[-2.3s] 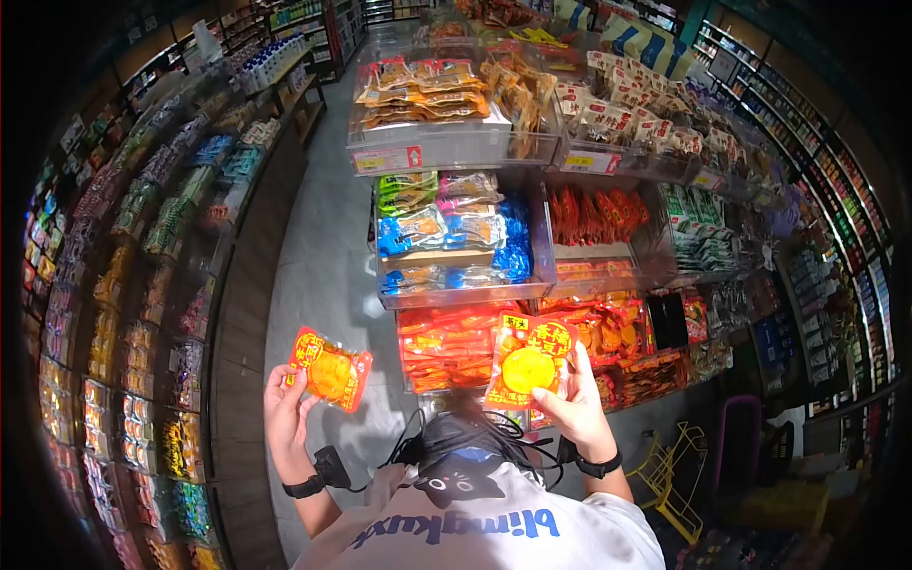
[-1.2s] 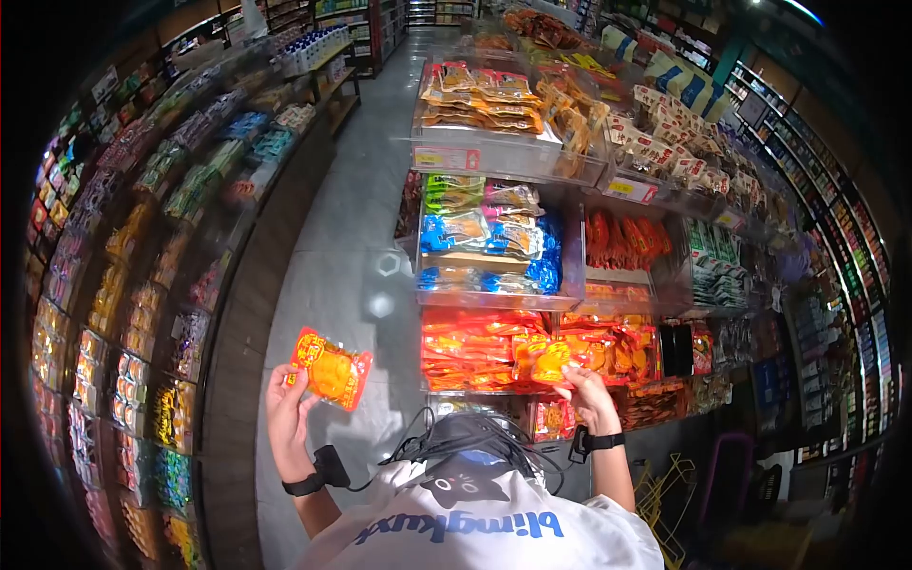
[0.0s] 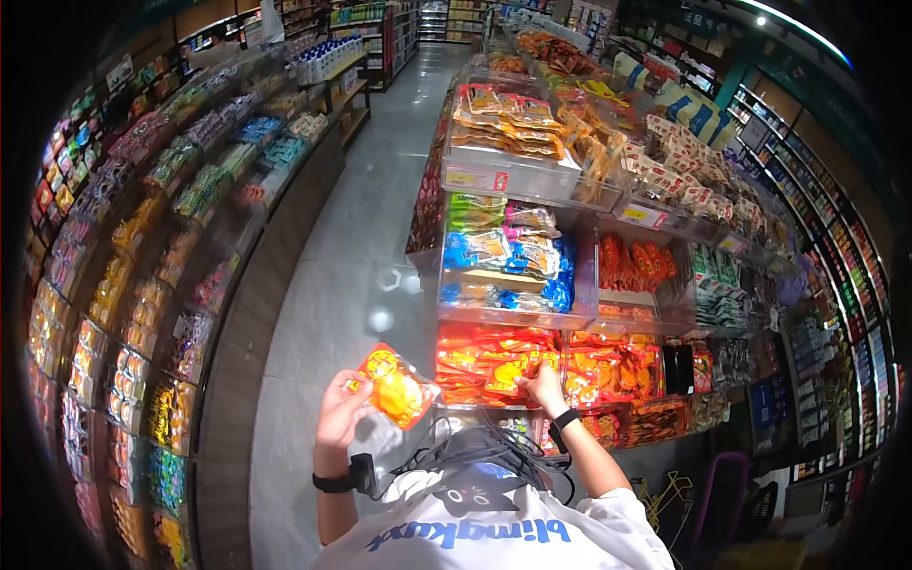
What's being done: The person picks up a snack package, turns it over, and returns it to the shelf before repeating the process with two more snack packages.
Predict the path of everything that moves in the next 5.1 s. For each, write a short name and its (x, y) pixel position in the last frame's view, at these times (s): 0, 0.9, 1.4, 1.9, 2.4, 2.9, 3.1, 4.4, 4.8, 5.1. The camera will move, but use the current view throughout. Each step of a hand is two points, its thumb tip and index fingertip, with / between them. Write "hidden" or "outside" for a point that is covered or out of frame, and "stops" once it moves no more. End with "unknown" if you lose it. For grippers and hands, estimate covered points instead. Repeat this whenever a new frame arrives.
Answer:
orange-red snack packet: (395, 386) (465, 381) (472, 373) (473, 370) (476, 360) (476, 360) (476, 360) hidden hidden hidden
orange-red snack packet: hidden hidden hidden hidden hidden hidden hidden hidden (691, 266) (724, 287)
left hand: (367, 385)/(361, 378) (454, 371)/(461, 370) (461, 356)/(472, 355) (479, 372)/(469, 353) (485, 395)/(485, 362) (483, 391)/(483, 360) (522, 390)/(508, 362) (676, 260)/(667, 259) (686, 272)/(667, 246) (718, 311)/(710, 304)
right hand: (519, 374)/(535, 370) (506, 390)/(524, 354) (507, 388)/(524, 355) (526, 393)/(540, 358) (547, 400)/(553, 377) (552, 396)/(558, 375) (596, 375)/(593, 365) (648, 289)/(648, 277) (705, 285)/(706, 269) (734, 298)/(741, 279)

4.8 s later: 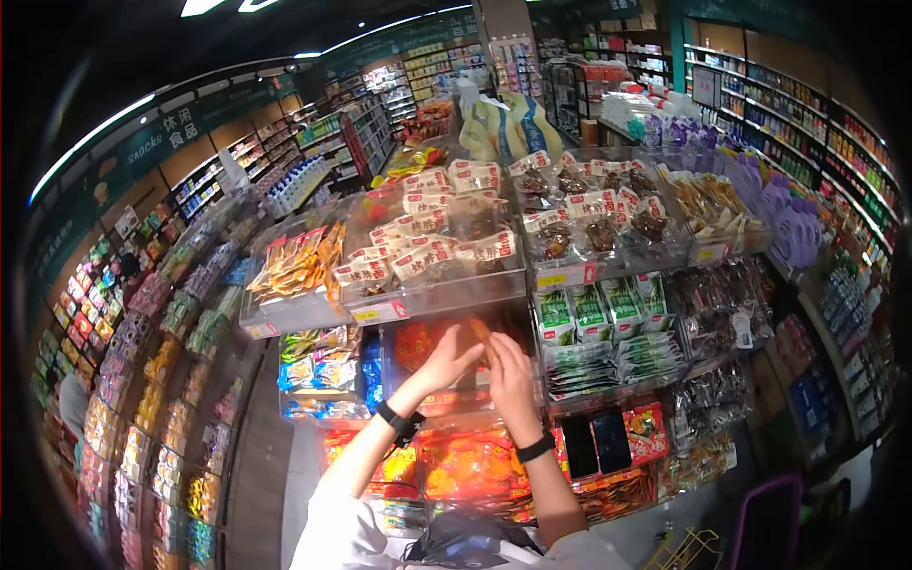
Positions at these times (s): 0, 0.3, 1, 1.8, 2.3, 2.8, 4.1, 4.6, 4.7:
orange-red snack packet: (482, 339) (468, 371) (328, 451) (215, 489) (169, 480) (194, 473) (199, 493) (210, 499) (218, 501)
left hand: (480, 348)/(459, 321) (459, 408)/(466, 395) (340, 478)/(331, 474) (230, 512)/(226, 502) (191, 493)/(197, 481) (203, 485)/(213, 475) (193, 491)/(217, 492) (209, 505)/(223, 495) (223, 507)/(234, 496)
right hand: (497, 360)/(496, 338) (498, 381)/(512, 347) (356, 462)/(354, 447) (238, 500)/(242, 488) (192, 509)/(189, 499) (218, 483)/(220, 475) (223, 495)/(231, 501) (237, 498)/(242, 505) (240, 496)/(247, 505)

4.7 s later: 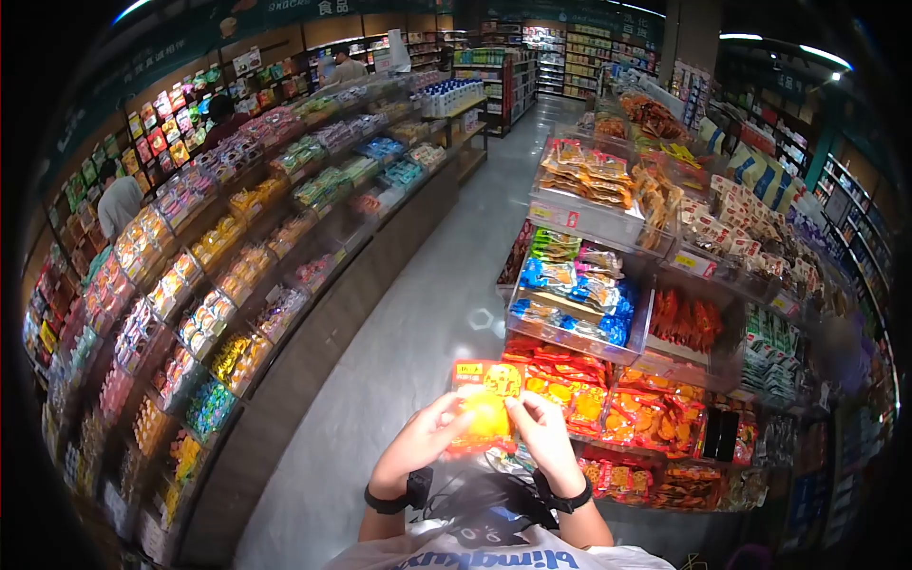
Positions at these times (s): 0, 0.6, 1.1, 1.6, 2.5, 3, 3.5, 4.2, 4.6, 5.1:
orange-red snack packet: (484, 406) (526, 405) (507, 383) stops
orange-red snack packet: hidden hidden hidden hidden hidden hidden (748, 315) (723, 322) (650, 333) (581, 347)
left hand: (468, 415)/(475, 399) (531, 409)/(524, 398) (512, 399)/(501, 381) (498, 394)/(498, 380) (731, 329)/(730, 327) (726, 329)/(718, 331) (749, 320)/(744, 312) (690, 366)/(681, 334) (633, 369)/(628, 351) (564, 382)/(561, 363)
right hand: (510, 402)/(507, 415) (549, 410)/(550, 402) (531, 396)/(528, 383) (551, 394)/(542, 391) (733, 332)/(729, 328) (709, 332)/(704, 331) (750, 333)/(748, 323) (729, 344)/(742, 316) (661, 368)/(670, 312) (581, 388)/(592, 339)

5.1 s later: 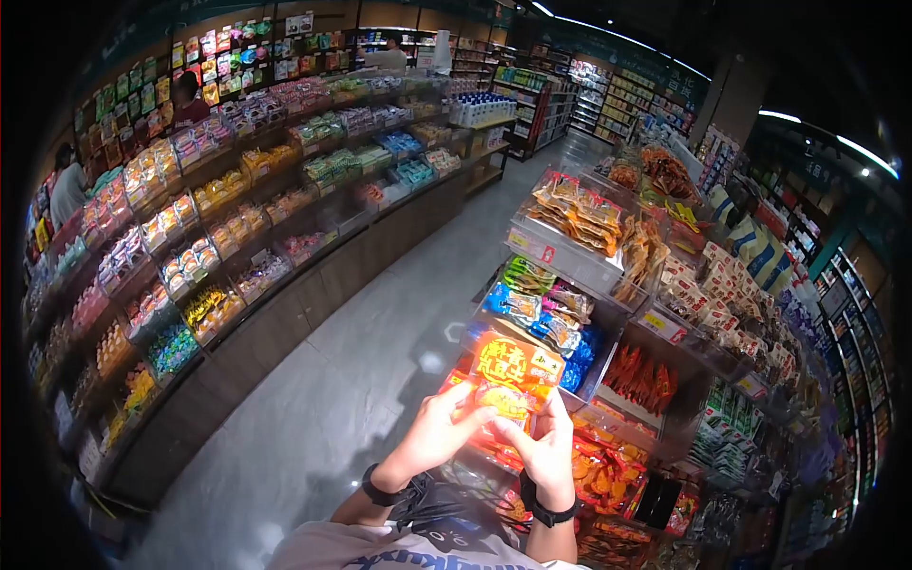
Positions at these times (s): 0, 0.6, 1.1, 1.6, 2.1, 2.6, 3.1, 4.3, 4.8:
orange-red snack packet: (510, 380) (443, 391) (470, 417) (596, 467) (678, 527) (691, 567) outside outside outside
left hand: (486, 411)/(489, 392) (417, 423)/(424, 402) (438, 442)/(443, 425) (575, 500)/(580, 479) (657, 554)/(663, 540) outside outside outside outside
right hand: (497, 421)/(522, 375) (430, 425)/(445, 397) (450, 446)/(473, 418) (593, 492)/(605, 465) (673, 548)/(683, 525) outside/(696, 565) outside outside outside

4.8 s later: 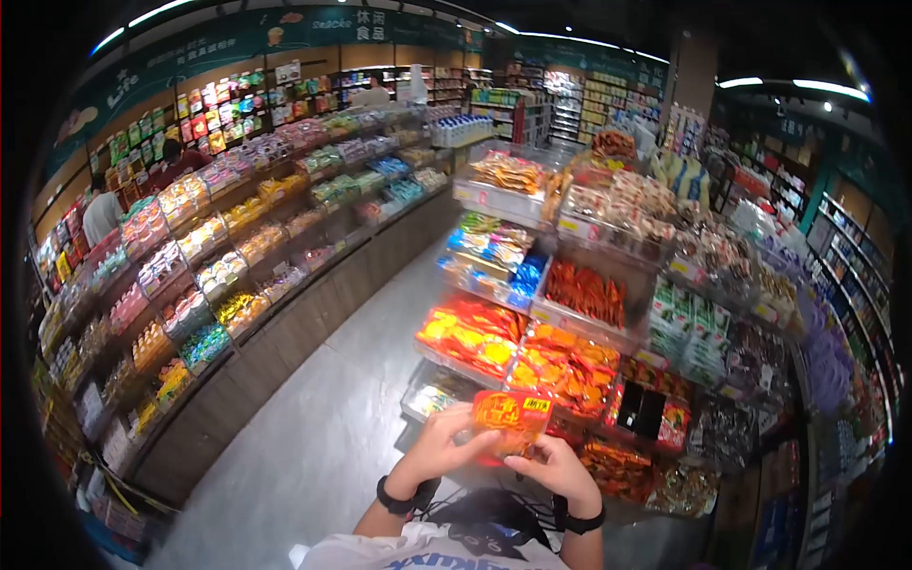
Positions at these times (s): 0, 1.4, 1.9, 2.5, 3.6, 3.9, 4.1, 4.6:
orange-red snack packet: (509, 425) (631, 452) (625, 453) (563, 434) (491, 329) (492, 339) (493, 341) (502, 353)
left hand: (495, 437)/(497, 420) (610, 478)/(602, 471) (612, 500)/(614, 453) (556, 446)/(548, 439) (487, 330)/(480, 312) (480, 337)/(479, 339) (481, 339)/(481, 345) (489, 347)/(482, 357)
right hand: (508, 462)/(503, 442) (624, 477)/(620, 459) (621, 459)/(612, 458) (569, 456)/(565, 463) (505, 340)/(501, 344) (505, 354)/(499, 355) (505, 355)/(501, 358) (515, 374)/(520, 367)

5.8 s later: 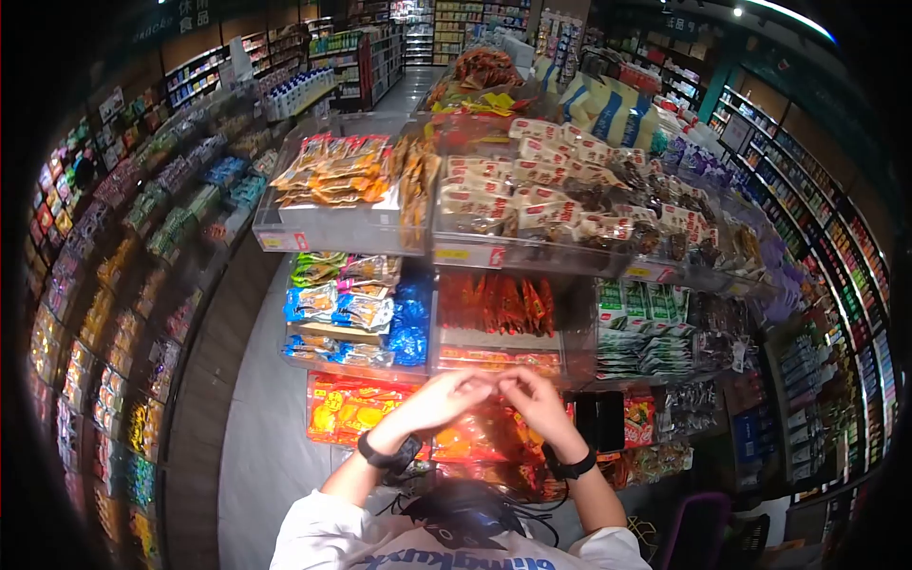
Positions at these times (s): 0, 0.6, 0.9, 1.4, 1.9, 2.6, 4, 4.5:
orange-red snack packet: hidden hidden hidden (549, 309) (514, 321) (473, 397) (427, 436) (385, 444)
left hand: (488, 394)/(492, 381) (557, 320)/(551, 318) (544, 310)/(532, 314) (554, 315)/(547, 305) (497, 331)/(499, 319) (458, 418)/(450, 417) (410, 442)/(413, 430) (370, 440)/(370, 422)
right hand: (504, 384)/(498, 382) (532, 347)/(542, 344) (535, 340)/(546, 331) (542, 335)/(547, 329) (547, 354)/(535, 327) (476, 414)/(479, 380) (434, 437)/(430, 409) (398, 444)/(388, 415)

